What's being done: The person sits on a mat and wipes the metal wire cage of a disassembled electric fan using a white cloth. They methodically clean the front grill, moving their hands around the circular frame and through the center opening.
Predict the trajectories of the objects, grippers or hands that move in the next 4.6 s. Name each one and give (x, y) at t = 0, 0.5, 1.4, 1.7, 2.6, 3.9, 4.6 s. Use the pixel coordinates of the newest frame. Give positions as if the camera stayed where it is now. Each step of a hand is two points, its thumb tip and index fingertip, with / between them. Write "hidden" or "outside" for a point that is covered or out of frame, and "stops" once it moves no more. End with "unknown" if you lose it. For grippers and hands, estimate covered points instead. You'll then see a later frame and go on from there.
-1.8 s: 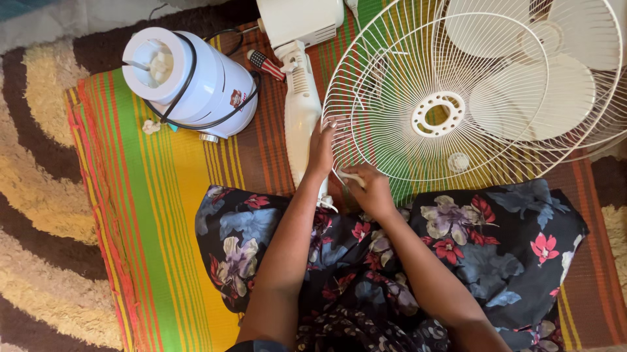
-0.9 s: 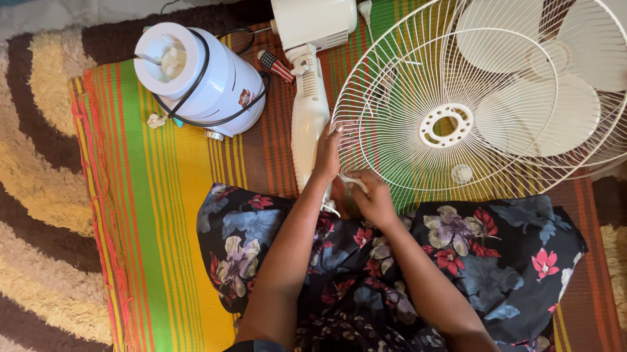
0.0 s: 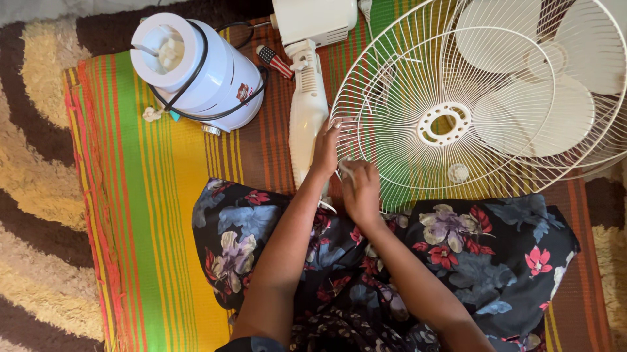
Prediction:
small white cloth: (347, 172) (347, 173) (342, 177) (334, 178) (358, 189) (364, 168) (346, 178)
left hand: (337, 121)/(349, 118) (337, 122)/(347, 115) (337, 121)/(349, 117) (338, 113)/(340, 99) (336, 123)/(344, 110) (320, 117)/(343, 114) (321, 117)/(344, 114)
right hand: (347, 175)/(346, 164) (348, 175)/(345, 163) (341, 181)/(339, 160) (339, 188)/(333, 166) (364, 194)/(351, 180) (367, 170)/(363, 158) (345, 182)/(342, 168)

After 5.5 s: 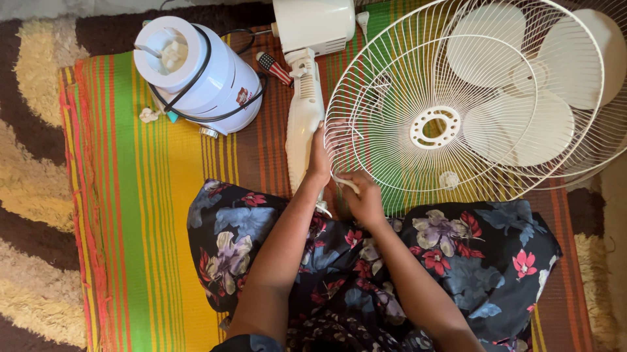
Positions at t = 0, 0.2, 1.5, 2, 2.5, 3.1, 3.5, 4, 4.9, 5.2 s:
small white cloth: (346, 183) (346, 181) (345, 178) (362, 164) (336, 178) (329, 189) (343, 200) (379, 180) (372, 179) (358, 185)
left hand: (321, 123)/(343, 121) (322, 123)/(343, 121) (322, 123)/(344, 120) (322, 123)/(344, 121) (323, 124)/(344, 122) (323, 111)/(336, 103) (316, 122)/(330, 114) (337, 133)/(347, 124) (333, 127)/(351, 122) (332, 127)/(349, 122)
right hand: (345, 186)/(340, 174) (342, 184)/(342, 174) (344, 179)/(340, 168) (362, 167)/(364, 153) (343, 189)/(338, 167) (336, 202)/(332, 183) (352, 204)/(338, 193) (383, 184)/(373, 167) (378, 184)/(369, 165) (362, 188)/(353, 172)

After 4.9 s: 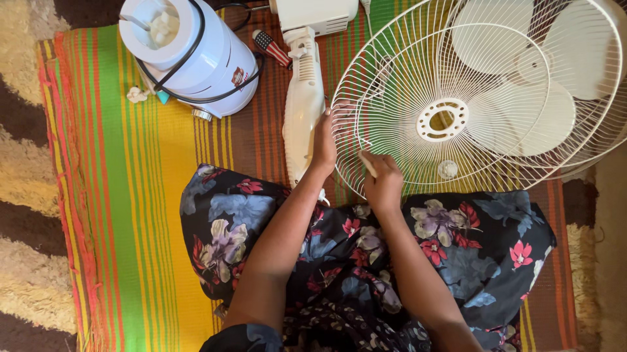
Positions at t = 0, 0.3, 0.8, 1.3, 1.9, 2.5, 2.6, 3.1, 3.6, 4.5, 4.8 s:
small white cloth: (367, 164) (353, 170) (360, 165) (350, 172) (348, 169) (345, 159) (343, 163) (365, 150) (343, 148) (334, 121) (337, 116)
right hand: (373, 169)/(365, 150) (357, 173)/(348, 157) (361, 167)/(356, 151) (354, 179)/(345, 160) (344, 172)/(341, 158) (347, 165)/(345, 148) (345, 169)/(341, 149) (367, 152)/(365, 134) (344, 151)/(342, 130) (341, 149)/(334, 124) (348, 143)/(339, 119)

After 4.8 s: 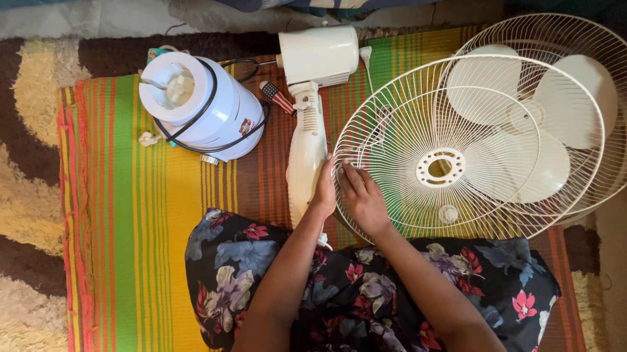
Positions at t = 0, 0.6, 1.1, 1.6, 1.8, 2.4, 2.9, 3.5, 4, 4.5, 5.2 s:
white wire fan grill with open center ring: (441, 167) (437, 166) (440, 163) (437, 163) (437, 165) (440, 160) (443, 161) (440, 158) (467, 167) (507, 213) (510, 213)
small white cloth: (340, 167) (360, 164) (357, 182) (381, 213) (399, 213) (375, 151) (383, 137) (531, 110) (594, 148) (584, 189) outside
left hand: (329, 159)/(345, 153) (324, 159)/(340, 153) (326, 151)/(341, 145) (325, 155)/(340, 147) (326, 154)/(343, 148) (328, 159)/(336, 156) (328, 162)/(346, 157) (332, 158)/(348, 153) (366, 175)/(367, 163) (370, 219)/(369, 190) (373, 215)/(369, 191)
right hand: (351, 192)/(342, 170) (375, 179)/(361, 159) (370, 198)/(354, 178) (397, 223)/(376, 213) (409, 224)/(398, 221) (389, 163)/(369, 154) (391, 147)/(379, 138) (526, 130)/(525, 109) (598, 161)/(600, 142) (588, 186)/(595, 174) outside

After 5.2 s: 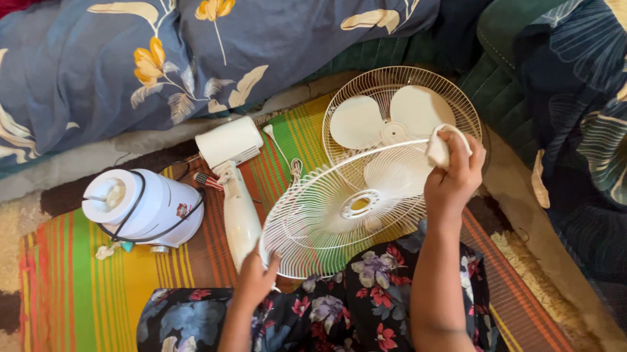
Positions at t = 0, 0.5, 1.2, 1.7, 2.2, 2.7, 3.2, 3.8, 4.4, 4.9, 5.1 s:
white wire fan grill with open center ring: (361, 204) (347, 215) (338, 213) (349, 213) (331, 209) (330, 211) (337, 180) (319, 188) stops
small white cloth: (444, 147) (394, 180) (434, 166) (405, 210) (423, 161) (436, 166) (448, 173) (452, 186) (402, 182) (384, 176) (381, 178)
left hand: (278, 251)/(272, 233) (324, 202)/(325, 176) (303, 202)/(296, 182) (316, 237)/(309, 211) (289, 225)/(288, 203) (281, 229)/(292, 209) (357, 289)/(358, 281) (301, 288)/(291, 291) (311, 284)/(324, 279) (309, 278)/(328, 268) (312, 281)/(327, 268)
right hand: (446, 150)/(446, 134) (393, 185)/(391, 165) (430, 162)/(436, 154) (384, 195)/(402, 191) (418, 150)/(419, 143) (428, 164)/(433, 152) (429, 172)/(422, 165) (444, 169)/(433, 167) (412, 172)/(405, 172) (385, 172)/(388, 175) (384, 175)/(386, 175)

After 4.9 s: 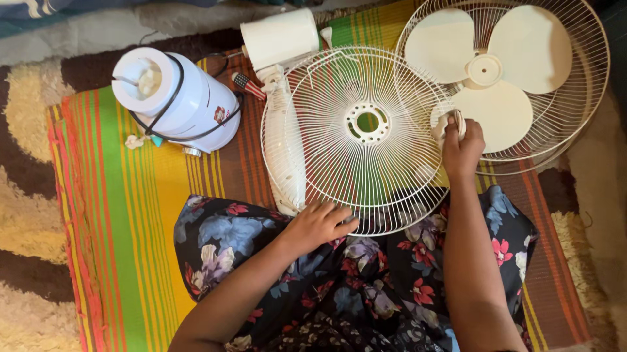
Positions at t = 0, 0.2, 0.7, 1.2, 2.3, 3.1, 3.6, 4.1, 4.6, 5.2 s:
white wire fan grill with open center ring: (366, 124) (364, 126) (365, 129) (364, 128) (358, 128) (340, 128) (338, 126) (336, 118) (337, 118) (340, 120)
small white cloth: (449, 123) (443, 125) (441, 127) (436, 127) (424, 130) (379, 133) (354, 161) (369, 132) (360, 125) (407, 132)
left hand: (332, 221)/(355, 218) (335, 225)/(354, 218) (344, 208)/(350, 190) (294, 157)/(258, 144) (284, 164)/(263, 154) (319, 174)/(307, 150) (323, 176)/(318, 147) (345, 158)/(338, 132) (351, 156)/(343, 130) (355, 159)/(347, 133)
right hand: (452, 120)/(453, 123) (449, 122)/(450, 122) (445, 126)/(449, 120) (448, 130)/(444, 112) (428, 133)/(425, 119) (387, 145)/(373, 131) (358, 163)/(349, 154) (370, 139)/(366, 131) (370, 133)/(360, 123) (407, 135)/(403, 127)

